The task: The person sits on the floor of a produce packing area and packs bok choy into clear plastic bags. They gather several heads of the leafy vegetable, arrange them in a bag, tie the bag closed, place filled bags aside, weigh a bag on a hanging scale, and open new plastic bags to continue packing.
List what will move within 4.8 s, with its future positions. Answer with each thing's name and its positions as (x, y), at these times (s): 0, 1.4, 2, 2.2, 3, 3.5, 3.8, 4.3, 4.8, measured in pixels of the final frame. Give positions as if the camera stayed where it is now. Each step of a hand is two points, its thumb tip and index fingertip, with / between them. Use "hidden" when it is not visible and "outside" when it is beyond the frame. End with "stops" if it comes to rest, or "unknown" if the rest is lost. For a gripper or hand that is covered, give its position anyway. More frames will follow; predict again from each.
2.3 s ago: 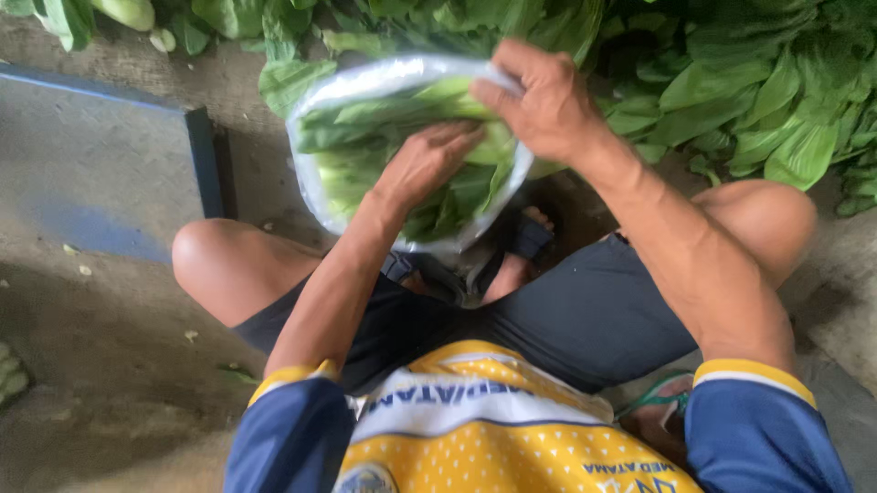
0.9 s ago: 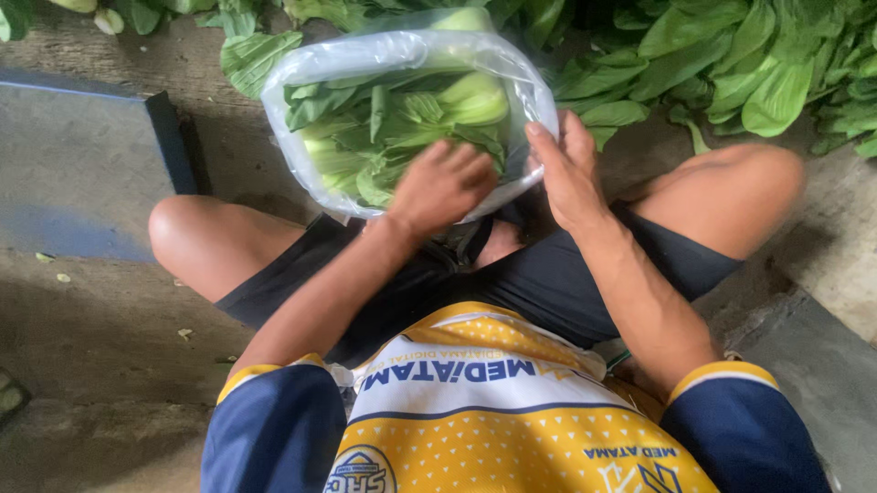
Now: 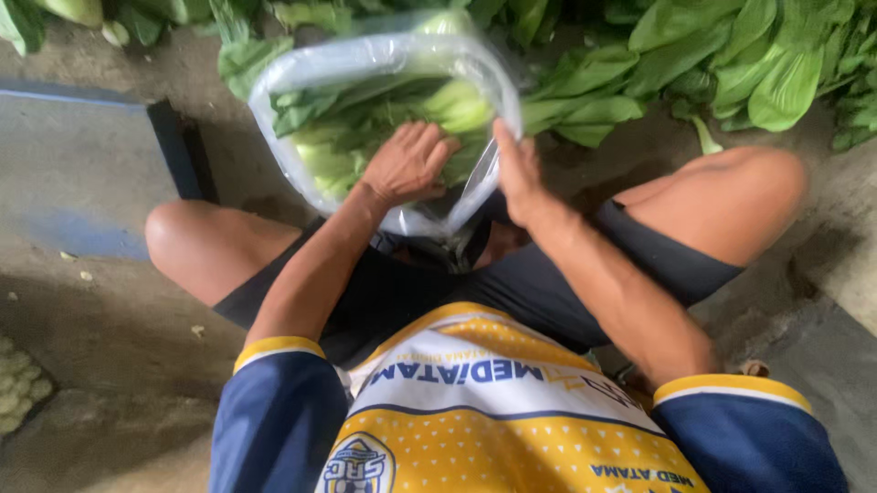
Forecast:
clear plastic bag of bok choy: (386, 130) (371, 119) (297, 168) (306, 158) (317, 161) stops
small bok choy head: hidden hidden hidden hidden (459, 217) (458, 162) (417, 191) (361, 223) (388, 151)
large bok choy head: hidden hidden hidden hidden hidden (559, 151) (536, 228) (435, 229) (494, 133)
left hand: (443, 193)/(458, 138) (476, 128)/(460, 71) (226, 209)/(217, 203) (245, 214)/(227, 202) (485, 233)/(454, 160) (496, 194)/(480, 114) (492, 230)/(467, 158) (427, 248)/(404, 178) (492, 189)/(462, 129)
right hand: (500, 123)/(486, 141) (473, 149)/(474, 155) (460, 52)/(462, 33) (460, 100)/(452, 51) outside (543, 193)/(562, 74) (511, 291)/(524, 166) outside outside

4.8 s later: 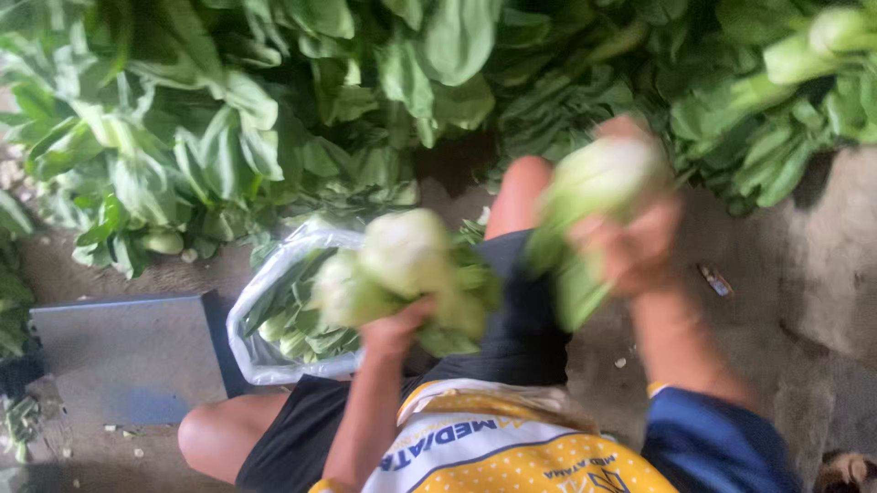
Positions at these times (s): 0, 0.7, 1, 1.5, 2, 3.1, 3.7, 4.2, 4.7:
clear plastic bag of bok choy: (295, 308) (295, 308) (295, 308) (295, 308) (295, 308) (295, 308) (295, 308) (301, 273) (296, 289)
small bok choy head: (349, 293) (336, 342) (336, 357) (292, 380) (321, 325) (290, 394) (308, 316) hidden hidden
large bok choy head: (422, 267) (387, 334) (386, 352) (345, 365) (382, 303) (326, 354) (281, 281) (267, 315) (271, 331)
slender bok choy head: (595, 205) (444, 331) (454, 346) (410, 346) (439, 267) (312, 325) (292, 256) (258, 295) (273, 312)
pale green bok choy head: hidden hidden hidden (628, 63) (404, 235) (264, 301) (279, 238) (239, 280) (238, 294)
left hand: (427, 305)/(403, 269) (402, 364)/(412, 322) (398, 381)/(420, 350) (354, 392)/(369, 364) (385, 320)/(373, 282) (344, 352)/(316, 323) (318, 336)/(279, 305) (249, 322)/(259, 315) (208, 283)/(225, 277)
right hand: (588, 217)/(604, 137) (475, 294)/(466, 241) (620, 15)/(678, 4) (633, 65)/(707, 45) (449, 248)/(440, 165) (273, 342)/(266, 278) (335, 320)/(312, 282) (314, 306)/(233, 280) (253, 310)/(210, 290)

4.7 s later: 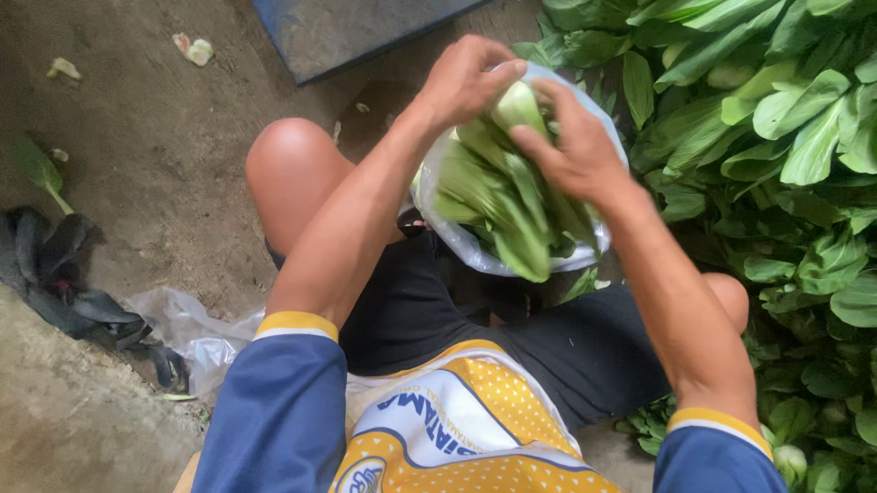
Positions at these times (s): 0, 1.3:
left hand: (517, 64)/(509, 71) (454, 174)/(449, 143)
right hand: (507, 151)/(525, 85) (464, 182)/(508, 138)

